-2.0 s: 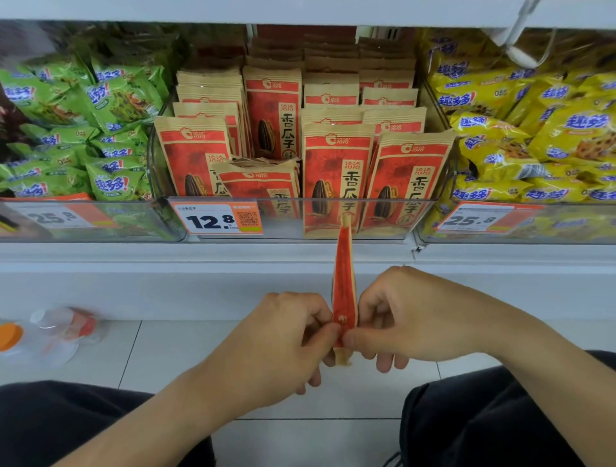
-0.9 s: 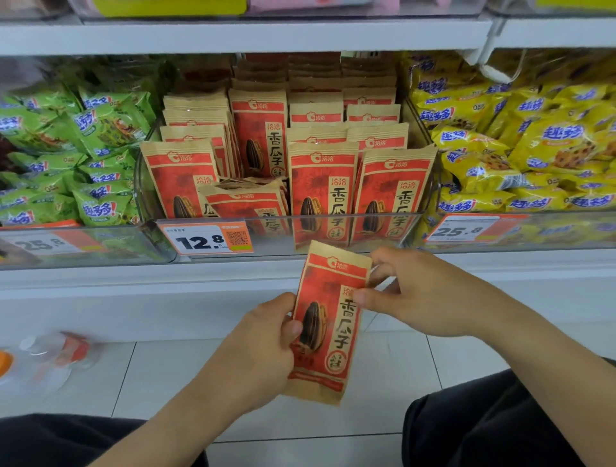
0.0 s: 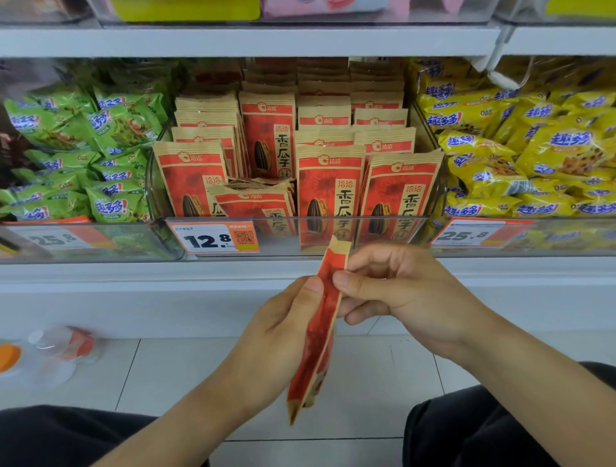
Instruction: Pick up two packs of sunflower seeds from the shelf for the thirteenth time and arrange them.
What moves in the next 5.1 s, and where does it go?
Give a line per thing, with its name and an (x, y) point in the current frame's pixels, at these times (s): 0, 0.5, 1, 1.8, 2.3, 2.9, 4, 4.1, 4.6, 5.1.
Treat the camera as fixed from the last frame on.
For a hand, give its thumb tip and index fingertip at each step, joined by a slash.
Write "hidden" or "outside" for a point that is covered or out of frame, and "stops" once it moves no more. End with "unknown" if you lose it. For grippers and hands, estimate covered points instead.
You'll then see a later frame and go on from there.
pair of red and tan sunflower seed packs: (320, 329) (346, 306) (335, 297) (333, 305) (341, 311) (320, 336) (340, 299) (337, 297) (337, 290) (327, 283)
left hand: (316, 280)/(351, 293) (356, 324)/(350, 268) (331, 286)/(342, 270) (336, 295)/(358, 301) (319, 298)/(347, 293) (331, 296)/(309, 254) (350, 327)/(333, 242) (351, 337)/(324, 236) (333, 342)/(322, 239) (358, 324)/(316, 222)
right hand: (335, 286)/(335, 284) (357, 255)/(352, 256) (342, 307)/(351, 331) (333, 351)/(346, 339) (363, 287)/(355, 269) (335, 288)/(326, 288) (376, 235)/(362, 252) (365, 244)/(353, 247) (352, 284)/(340, 235) (342, 292)/(337, 229)

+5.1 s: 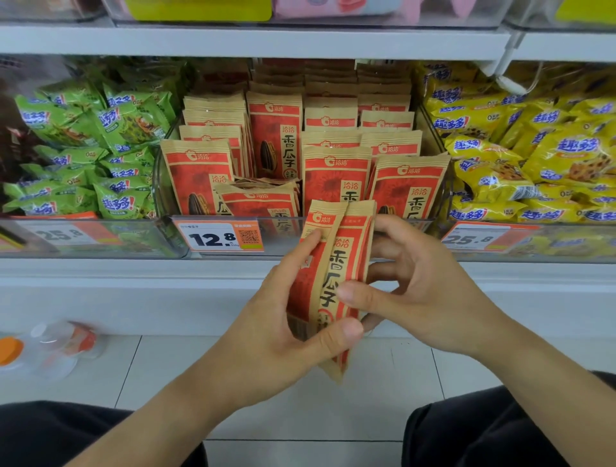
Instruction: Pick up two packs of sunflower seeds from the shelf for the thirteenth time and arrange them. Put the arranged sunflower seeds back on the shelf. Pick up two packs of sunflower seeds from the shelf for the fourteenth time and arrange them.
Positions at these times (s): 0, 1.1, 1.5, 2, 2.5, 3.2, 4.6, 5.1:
pair of red and tan sunflower seed packs: (332, 284) (308, 128) (265, 136) (264, 140) (257, 144) (260, 149) (267, 167) (267, 167)
pair of red and tan sunflower seed packs: (276, 137) (276, 137) (276, 137) (276, 137) (276, 137) (276, 137) (266, 126) (288, 72)
left hand: (362, 325)/(322, 223) (250, 200)/(248, 174) (241, 198)/(245, 182) (246, 194)/(243, 175) (248, 192)/(247, 177) (248, 188)/(240, 160) (263, 193)/(258, 155) (255, 196)/(223, 135)
right hand: (347, 293)/(343, 230) (321, 146)/(338, 122) (270, 136)/(280, 113) (277, 136)/(277, 114) (272, 123)/(266, 116) (267, 128)/(266, 123) (282, 107)/(276, 109) (370, 31)/(386, 7)

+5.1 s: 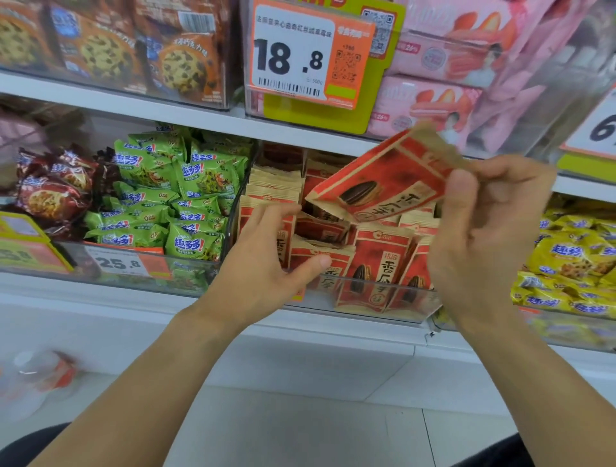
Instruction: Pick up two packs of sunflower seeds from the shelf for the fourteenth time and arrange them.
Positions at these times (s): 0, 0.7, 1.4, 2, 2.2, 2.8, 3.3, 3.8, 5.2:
pair of red and tan sunflower seed packs: (387, 179) (355, 385) (369, 370) (372, 359) (369, 358) (366, 358) (368, 379) (365, 385) (385, 371)
left hand: (327, 258)/(303, 204) (340, 321)/(344, 327) (361, 355)/(358, 358) (371, 396)/(360, 345) (367, 395)/(356, 344) (333, 328)/(345, 335) (350, 348)/(359, 357) (352, 349)/(360, 359) (389, 416)/(386, 431)
right hand: (458, 170)/(481, 167) (374, 314)/(376, 309) (386, 330)/(374, 334) (397, 407)/(369, 332) (400, 424)/(369, 331) (397, 413)/(370, 355) (374, 343)/(372, 359) (371, 338)/(376, 359) (399, 417)/(406, 427)

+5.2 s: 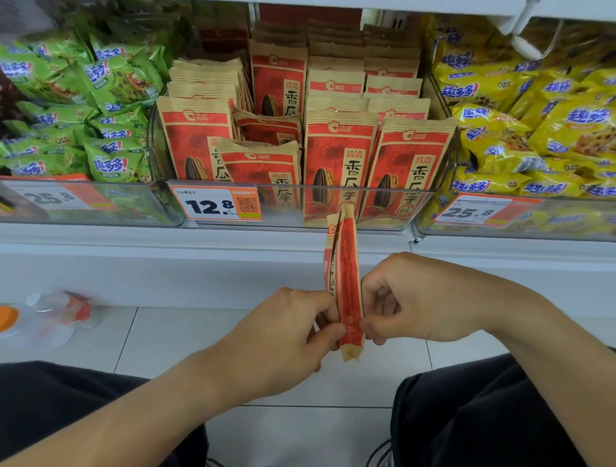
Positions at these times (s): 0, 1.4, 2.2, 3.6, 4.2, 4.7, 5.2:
pair of red and tan sunflower seed packs: (345, 281) (323, 280) (327, 302) (346, 282) (343, 278) (329, 289) (344, 292)
left hand: (346, 324)/(341, 337) (292, 259)/(311, 276) (325, 259)/(325, 270) (339, 313)/(329, 334) (343, 311)/(331, 323) (321, 279)/(339, 276) (313, 262)/(311, 244)
right hand: (358, 324)/(364, 333) (364, 241)/(359, 236) (341, 256)/(338, 265) (343, 259)/(365, 286) (345, 329)/(344, 344) (335, 318)/(358, 335) (363, 252)/(366, 257)

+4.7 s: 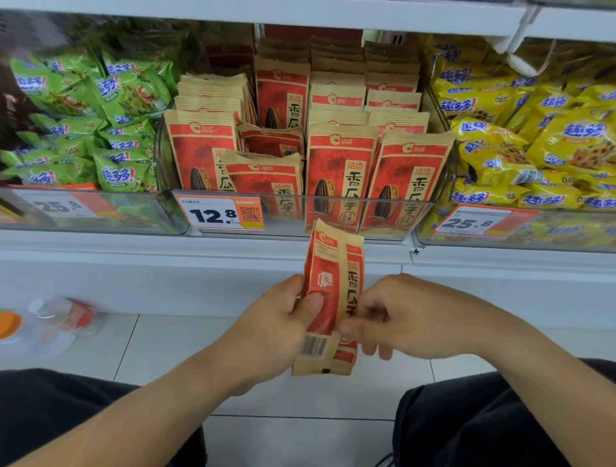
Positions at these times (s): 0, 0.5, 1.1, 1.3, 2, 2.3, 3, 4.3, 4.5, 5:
pair of red and tan sunflower seed packs: (330, 299) (344, 302) (320, 331) (324, 332) (346, 287) (332, 273) (332, 270) (299, 87) (271, 105) (265, 117)
left hand: (322, 288)/(340, 285) (314, 271)/(313, 253) (319, 267)/(314, 236) (318, 269)/(316, 235) (360, 337)/(321, 214) (342, 326)/(300, 211) (348, 317)/(303, 201) (231, 170)/(233, 150) (233, 168)/(235, 148) (243, 161)/(247, 153)
right hand: (335, 327)/(358, 345) (363, 262)/(366, 267) (329, 305)/(341, 298) (331, 300)/(349, 297) (363, 235)/(365, 245) (341, 295)/(338, 222) (343, 301)/(332, 215) (327, 96)/(333, 77) (295, 101)/(293, 95) (282, 104)/(277, 102)

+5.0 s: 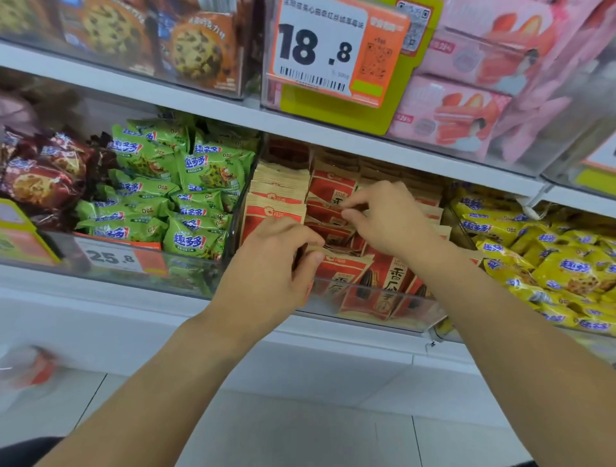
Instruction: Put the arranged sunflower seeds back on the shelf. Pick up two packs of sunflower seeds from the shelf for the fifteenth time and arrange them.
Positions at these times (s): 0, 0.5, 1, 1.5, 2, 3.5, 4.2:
pair of red and tan sunflower seed packs: (327, 211) (327, 204) (330, 195) stops
pair of red and tan sunflower seed packs: (333, 183) (333, 183) (331, 182) (343, 207) (360, 213) (374, 370) (370, 363)
left hand: (319, 251)/(320, 244) (338, 262)/(330, 220) (334, 264)/(326, 228) (320, 254)/(322, 240) (306, 249)/(310, 239) (369, 340)/(366, 356) (360, 359)/(365, 363)
right hand: (345, 204)/(337, 200) (342, 207)/(335, 210) (345, 195)/(342, 196) (364, 205)/(366, 207) (381, 217)/(384, 218) (390, 321)/(379, 333) (400, 409)/(374, 353)

